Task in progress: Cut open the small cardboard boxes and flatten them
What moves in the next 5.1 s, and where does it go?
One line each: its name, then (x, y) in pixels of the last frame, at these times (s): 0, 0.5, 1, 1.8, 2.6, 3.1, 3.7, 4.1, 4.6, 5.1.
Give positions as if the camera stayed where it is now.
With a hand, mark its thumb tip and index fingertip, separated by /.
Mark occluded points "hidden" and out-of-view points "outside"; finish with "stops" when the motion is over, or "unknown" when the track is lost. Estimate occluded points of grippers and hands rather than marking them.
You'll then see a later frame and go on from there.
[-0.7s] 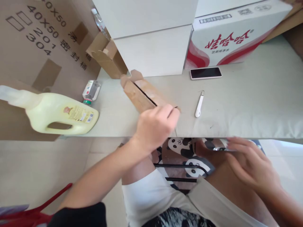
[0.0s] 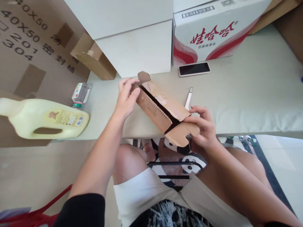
small brown cardboard box: (163, 112) (182, 110) (189, 111) (175, 101) (178, 112) (188, 113) (200, 115) (201, 116) (195, 117) (177, 105)
white utility knife: (188, 99) (188, 99) (188, 99) hidden (189, 101) (220, 79) (203, 101) (204, 108) (254, 95) (201, 99)
left hand: (140, 88)/(140, 88) (148, 110)/(144, 111) (167, 99)/(168, 91) (158, 115)/(163, 126) (164, 99)/(161, 95) (169, 99)/(168, 97) (182, 99)/(177, 94) (182, 98)/(178, 96) (173, 101)/(170, 99) (151, 106)/(150, 107)

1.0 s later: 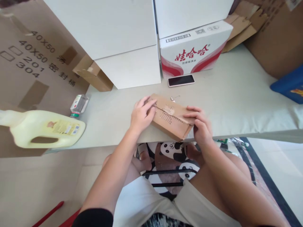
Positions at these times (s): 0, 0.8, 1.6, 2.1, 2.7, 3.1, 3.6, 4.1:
small brown cardboard box: (170, 117) (158, 110) (165, 119) (171, 119) (180, 121) (181, 121) (178, 122) (163, 113)
white utility knife: (173, 100) hidden (177, 108) (194, 90) (183, 109) (184, 114) (217, 103) (187, 107)
left hand: (153, 107)/(155, 101) (146, 122)/(153, 132) (151, 108)/(150, 105) (156, 107)/(155, 106) (165, 107)/(163, 103) (165, 107)/(164, 105) (159, 109)/(157, 107) (140, 114)/(141, 115)
right hand: (193, 120)/(186, 115) (175, 130)/(169, 115) (179, 118)/(178, 114) (193, 106)/(189, 100) (188, 118)/(179, 113) (187, 120)/(178, 115) (224, 117)/(215, 107) (188, 117)/(182, 118)

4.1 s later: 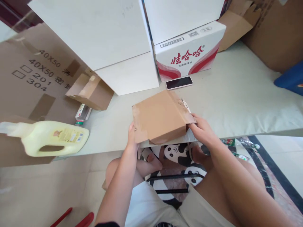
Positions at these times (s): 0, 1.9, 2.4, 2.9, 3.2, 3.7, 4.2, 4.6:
small brown cardboard box: (161, 117) (143, 130) (173, 105) (240, 12) (195, 33) hidden hidden hidden
small brown cardboard box: (91, 91) (91, 91) (91, 91) (91, 91) (91, 91) (91, 91) (92, 100) (135, 126)
right hand: (186, 120)/(181, 121) (185, 119)/(189, 110) (209, 114)/(213, 118) (255, 50)/(264, 56) (187, 88)/(187, 87) (101, 110)/(98, 107) (90, 109)/(91, 112) (147, 128)/(140, 130)

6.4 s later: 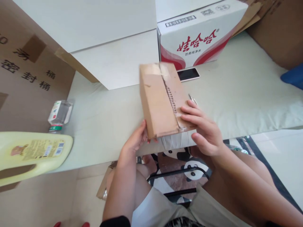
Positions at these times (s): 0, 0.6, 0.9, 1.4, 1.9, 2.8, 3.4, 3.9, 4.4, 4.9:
small brown cardboard box: (164, 101) (160, 128) (165, 127) (170, 127) (180, 133) (177, 134) (177, 133) (163, 131) (149, 132) (162, 107)
white utility knife: (193, 100) (193, 100) (193, 108) (193, 103) (188, 129) (177, 130) (185, 133) (200, 107) (188, 112) (188, 112)
left hand: (147, 120)/(157, 130) (138, 121)/(135, 112) (138, 122)/(136, 114) (142, 123)/(140, 115) (154, 126)/(151, 117) (153, 126)/(151, 117) (153, 127)/(151, 117) (130, 116)/(129, 109) (121, 116)/(125, 111) (141, 120)/(144, 114)
right hand: (188, 134)/(178, 117) (179, 136)/(178, 137) (195, 114)/(196, 109) (195, 111)/(199, 104) (186, 130)/(181, 124) (178, 132)/(171, 127) (182, 133)/(174, 131) (192, 115)/(193, 107) (179, 140)/(168, 129) (176, 130)/(179, 106)

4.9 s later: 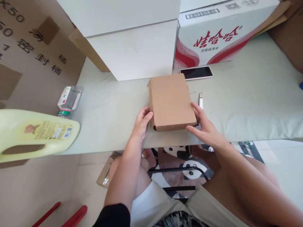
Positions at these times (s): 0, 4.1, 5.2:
small brown cardboard box: hidden (66, 80) (59, 86)
left hand: (151, 112)/(153, 107) (124, 106)/(131, 106) (81, 116)/(90, 122)

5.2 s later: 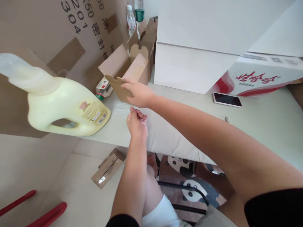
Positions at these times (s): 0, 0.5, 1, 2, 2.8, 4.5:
small brown cardboard box: (129, 73) (193, 120) (239, 126) (226, 109) (238, 128) (247, 126)
white utility knife: (227, 119) (227, 119) (227, 119) (227, 119) (227, 119) (291, 163)
left hand: (129, 104)/(136, 113) (124, 110)/(130, 106) (196, 119)/(199, 114) (179, 108)/(182, 111) (218, 131)/(212, 124) (233, 158)/(227, 144)
right hand: (130, 97)/(120, 89) (237, 135)/(233, 140) (244, 137)/(260, 124) (243, 150)/(231, 128) (241, 151)/(232, 138) (272, 157)/(267, 159)

